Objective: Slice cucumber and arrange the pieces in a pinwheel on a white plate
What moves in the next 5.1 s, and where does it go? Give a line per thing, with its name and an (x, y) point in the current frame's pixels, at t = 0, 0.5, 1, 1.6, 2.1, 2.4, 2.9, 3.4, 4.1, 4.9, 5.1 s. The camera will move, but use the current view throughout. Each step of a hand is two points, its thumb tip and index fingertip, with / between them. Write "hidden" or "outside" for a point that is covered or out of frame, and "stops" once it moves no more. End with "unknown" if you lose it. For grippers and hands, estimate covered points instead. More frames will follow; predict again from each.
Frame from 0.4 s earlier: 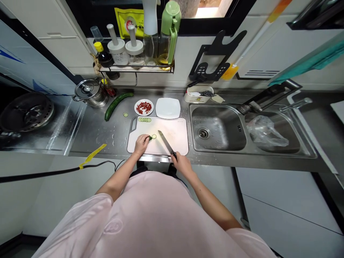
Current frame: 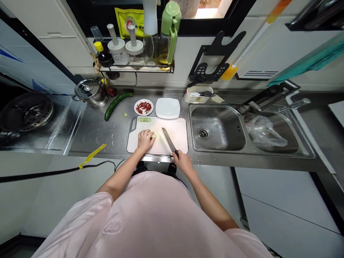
thin cucumber slice: (154, 136) (155, 136) (152, 127) (150, 120) stops
left hand: (155, 138)/(154, 134) (156, 136)/(155, 137) (150, 126)/(150, 127) (148, 119)/(148, 120) (149, 121)/(149, 120) (150, 121)/(149, 120) (151, 121)/(149, 119) (146, 129)/(145, 128) (149, 140)/(149, 137) (150, 141)/(151, 138) (151, 141)/(152, 139)

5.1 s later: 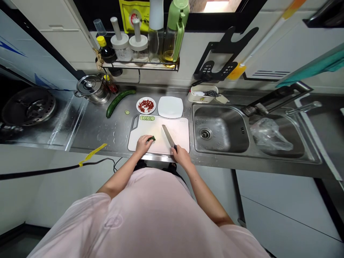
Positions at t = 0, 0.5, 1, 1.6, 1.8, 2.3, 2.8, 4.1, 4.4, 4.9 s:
kitchen knife with black handle: (169, 138) (163, 142) (160, 144) (160, 145) (159, 144) (155, 136) (157, 140) (154, 137) (158, 142) (154, 137)
right hand: (172, 148)/(175, 150) (167, 153)/(171, 153) (165, 155)/(167, 156) (165, 156)/(167, 158) (165, 155)/(167, 157) (159, 148)/(162, 149) (161, 151)/(164, 152) (158, 147)/(161, 148) (162, 152)/(164, 154) (158, 147)/(161, 148)

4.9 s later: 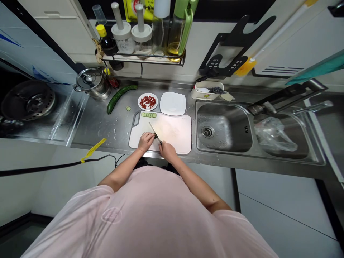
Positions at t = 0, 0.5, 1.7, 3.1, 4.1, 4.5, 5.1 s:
kitchen knife with black handle: (156, 134) (157, 136) (158, 139) (161, 142) (167, 145) (166, 137) (165, 136)
left hand: (154, 137)/(155, 135) (153, 137)/(155, 135) (154, 137)/(155, 136) (153, 137)/(155, 136) (153, 136)/(155, 135) (152, 136)/(154, 134) (154, 130)/(153, 125)
right hand: (160, 145)/(162, 146) (161, 146)/(163, 147) (163, 150)/(165, 150) (166, 153)/(168, 154) (171, 155)/(174, 157) (173, 151)/(175, 151) (173, 149)/(177, 148)

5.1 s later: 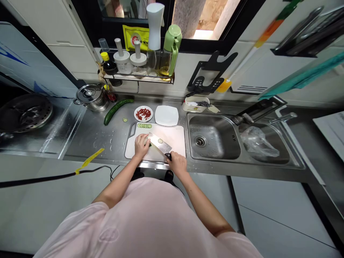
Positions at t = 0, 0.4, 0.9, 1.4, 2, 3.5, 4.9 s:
thin cucumber slice: (160, 141) (160, 142) (160, 141) (152, 127) stops
left hand: (149, 140)/(149, 135) (161, 143)/(161, 141) (158, 138)/(159, 138) (150, 126)/(150, 124) (150, 125)/(152, 124) (149, 146)/(150, 145) (150, 147)/(152, 145)
right hand: (168, 158)/(172, 157) (169, 158)/(173, 156) (173, 159)/(176, 158) (175, 160)/(178, 159) (175, 160)/(178, 159) (169, 158)/(172, 160) (162, 159)/(165, 160)

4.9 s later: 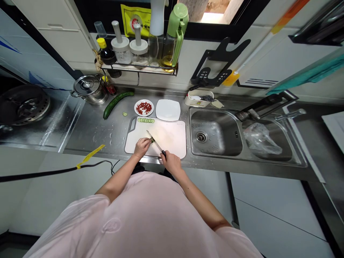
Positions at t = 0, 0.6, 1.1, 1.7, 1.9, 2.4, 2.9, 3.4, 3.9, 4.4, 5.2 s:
kitchen knife with black handle: (156, 143) (156, 143) (158, 147) (155, 143) (154, 140) (155, 143) (153, 141) (154, 143) (154, 142) (152, 138) (156, 145)
right hand: (162, 154)/(165, 156) (162, 155)/(165, 156) (164, 160)/(167, 161) (160, 154)/(163, 155) (158, 152)/(161, 153) (160, 154)/(163, 155) (158, 151)/(161, 153) (159, 153)/(162, 154) (159, 153)/(161, 154) (156, 149)/(159, 150) (161, 156)/(163, 157)

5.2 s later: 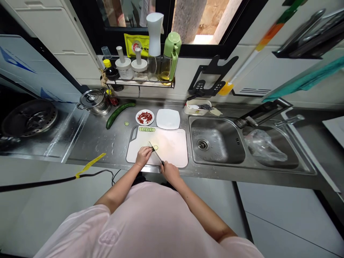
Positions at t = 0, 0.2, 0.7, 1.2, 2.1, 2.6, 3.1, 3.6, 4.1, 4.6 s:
kitchen knife with black handle: (157, 154) (156, 152) (154, 149) (158, 156) (171, 157) (171, 155) (172, 154) stops
thin cucumber slice: (156, 148) (156, 148) (156, 148) (156, 148) (156, 148) (156, 147) (156, 147) (156, 142) (155, 130) (155, 130)
left hand: (151, 151)/(153, 149) (151, 151)/(153, 149) (151, 151)/(153, 150) (151, 151)/(153, 149) (150, 149)/(152, 147) (157, 147)/(156, 145) (156, 148)/(156, 146) (156, 143)/(157, 142) (154, 130)/(154, 128) (153, 130)/(154, 129)
right hand: (162, 165)/(164, 166) (161, 163)/(163, 164) (159, 161)/(162, 162) (164, 167)/(166, 169) (175, 168)/(177, 172) (174, 166)/(177, 171) (175, 165)/(177, 169) stops

